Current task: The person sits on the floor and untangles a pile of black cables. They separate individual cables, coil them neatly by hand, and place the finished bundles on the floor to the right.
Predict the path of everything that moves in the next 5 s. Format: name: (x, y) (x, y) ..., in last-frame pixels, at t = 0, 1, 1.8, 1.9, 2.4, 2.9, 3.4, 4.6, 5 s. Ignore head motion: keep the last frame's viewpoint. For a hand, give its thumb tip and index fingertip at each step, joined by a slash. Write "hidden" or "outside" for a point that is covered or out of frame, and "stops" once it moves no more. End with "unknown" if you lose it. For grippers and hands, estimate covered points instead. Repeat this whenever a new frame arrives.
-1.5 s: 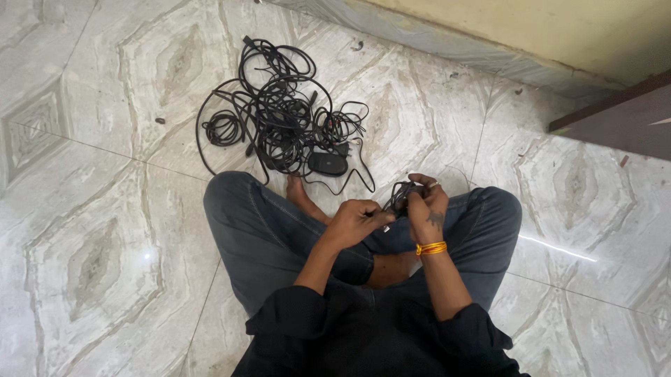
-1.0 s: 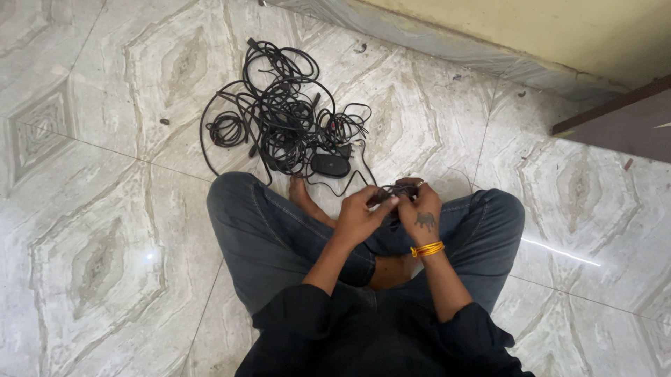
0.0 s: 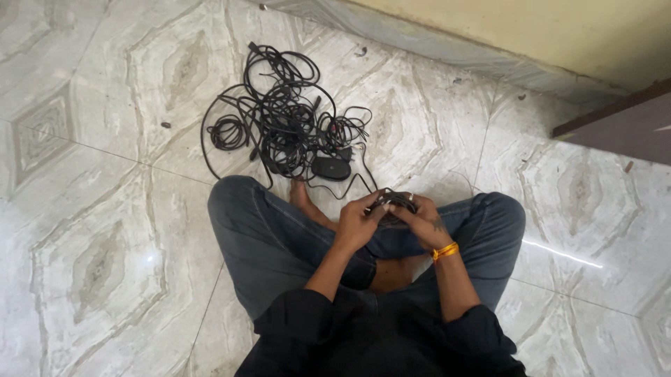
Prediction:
small coiled black cable: (392, 205) (487, 89) stops
black audio cable with red and white plugs: (356, 175) (356, 175) (355, 184) (353, 183) (371, 185) (339, 172) (406, 125) (409, 224) (438, 227)
thin loosely looped black cable with red plug: (346, 129) (346, 129) (346, 129) (346, 129) (346, 129) (376, 170) (388, 170) stops
left hand: (389, 204)/(386, 188) (373, 213)/(370, 212) (360, 213)/(356, 211) (357, 211)/(356, 208) (354, 186)/(352, 178) (194, 149)/(202, 143) (248, 90)/(256, 87) (393, 194)/(389, 181) (413, 251)/(419, 243)
right hand: (388, 206)/(386, 201) (428, 177)/(427, 168) (357, 200)/(358, 191) (358, 197)/(361, 193) (386, 194)/(385, 183) (409, 169)/(412, 170) (417, 174)/(418, 195) (417, 214)/(398, 253) (431, 186)/(428, 154)

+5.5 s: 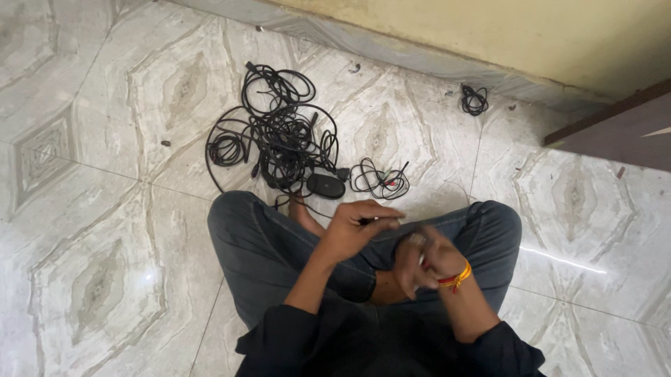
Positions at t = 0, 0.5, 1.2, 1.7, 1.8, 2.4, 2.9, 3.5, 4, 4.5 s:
black audio cable with red and white plugs: (411, 232) (395, 226) (393, 231) (388, 227) (395, 223) (393, 225) (398, 225) (392, 222) (390, 228) (390, 230)
left hand: (391, 225)/(397, 215) (380, 237)/(381, 229) (384, 247)/(380, 238) (382, 216)/(398, 214) (382, 220)/(393, 210) (377, 214)/(386, 205) (381, 217)/(385, 205) (379, 214)/(380, 202) (380, 217)/(390, 218) (387, 230)/(391, 214)
right hand: (438, 244)/(410, 267) (383, 244)/(395, 239) (374, 259)/(397, 247) (406, 214)/(408, 258) (412, 198)/(410, 245) (397, 205)/(383, 235) (416, 195)/(393, 243) (385, 237)/(378, 234) (387, 233)/(379, 234) (394, 206)/(386, 233)

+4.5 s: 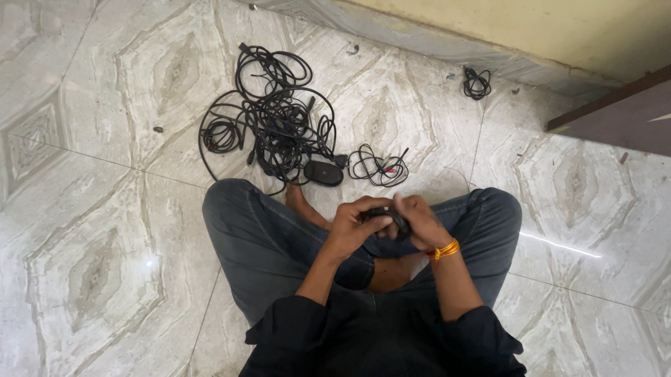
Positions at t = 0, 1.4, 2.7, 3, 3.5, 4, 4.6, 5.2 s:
black audio cable with red and white plugs: (391, 220) (409, 190) (478, 119) (478, 119) (469, 122) (401, 169) (340, 183) (390, 217)
left hand: (388, 220)/(393, 203) (366, 201)/(361, 192) (367, 223)/(363, 220) (365, 224)/(362, 220) (365, 222)/(362, 217) (386, 191)/(378, 159) (286, 162)/(291, 144) (388, 226)/(401, 195)
right hand: (395, 195)/(387, 222) (409, 181)/(410, 179) (401, 174)/(408, 171) (433, 156)/(443, 141) (446, 155)/(445, 147) (396, 183)/(391, 171) (396, 190)/(396, 181) (388, 222)/(383, 224)

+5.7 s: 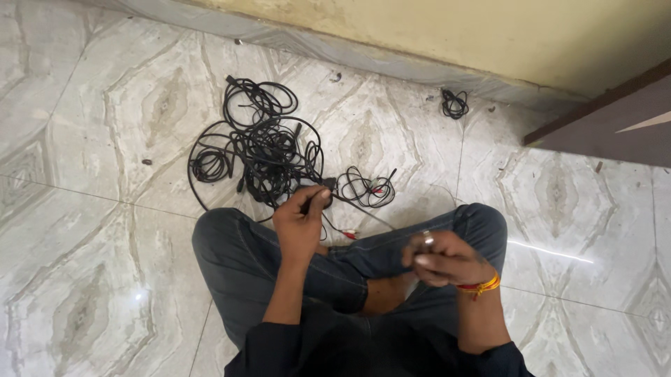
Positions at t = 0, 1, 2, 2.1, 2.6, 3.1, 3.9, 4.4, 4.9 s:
black audio cable with red and white plugs: (372, 216) (396, 228) (387, 229) (389, 218) (369, 224) (375, 225) (365, 223) stops
left hand: (326, 193)/(323, 190) (385, 258)/(387, 246) (369, 232)/(372, 221) (368, 228)/(375, 218) (357, 245)/(356, 240) (364, 229)/(373, 213) (354, 213)/(358, 213) (359, 228)/(360, 218) (351, 226)/(356, 224)
right hand: (420, 258)/(403, 259) (394, 214)/(391, 189) (401, 234)/(395, 247) (403, 223)/(389, 225) (355, 234)/(368, 239) (389, 216)/(376, 222) (373, 217)/(366, 221) (371, 217)/(372, 221) (372, 222)/(372, 225)

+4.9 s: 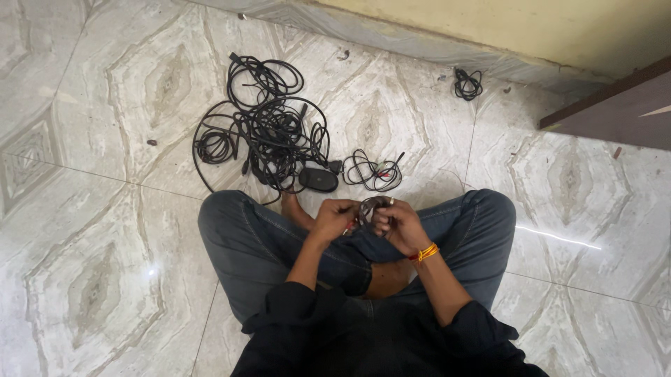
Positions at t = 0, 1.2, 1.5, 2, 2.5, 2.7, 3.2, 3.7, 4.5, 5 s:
left hand: (357, 209)/(363, 207) (350, 203)/(354, 197) (341, 191)/(344, 184) (360, 205)/(361, 197) (356, 200)/(360, 197) (359, 200)/(363, 197) (360, 203)/(365, 196) (365, 213)/(369, 202) (362, 206)/(365, 192) (361, 207)/(364, 187)
right hand: (380, 207)/(380, 210) (380, 207)/(376, 207) (388, 202)/(377, 193) (391, 199)/(387, 202) (379, 202)/(376, 203) (377, 204)/(374, 199) (376, 203)/(374, 200) (375, 204)/(380, 204) (381, 202)/(378, 197) (380, 204)/(376, 198)

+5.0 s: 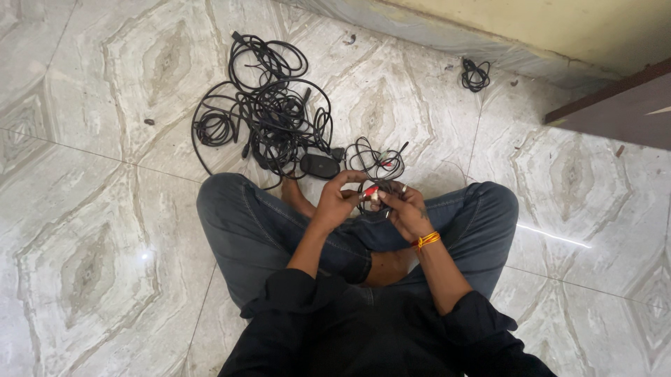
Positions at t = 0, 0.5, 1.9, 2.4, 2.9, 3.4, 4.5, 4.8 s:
left hand: (362, 195)/(365, 175) (371, 199)/(376, 179) (368, 196)/(360, 165) (370, 195)/(371, 186) (358, 183)/(364, 174) (370, 209)/(384, 184) (362, 200)/(367, 188) (361, 210)/(372, 183)
right hand: (381, 193)/(377, 187) (382, 191)/(383, 184) (380, 194)/(378, 189) (389, 190)/(389, 184) (379, 190)/(377, 192) (371, 205)/(366, 202) (379, 201)/(377, 189) (378, 200)/(379, 188)

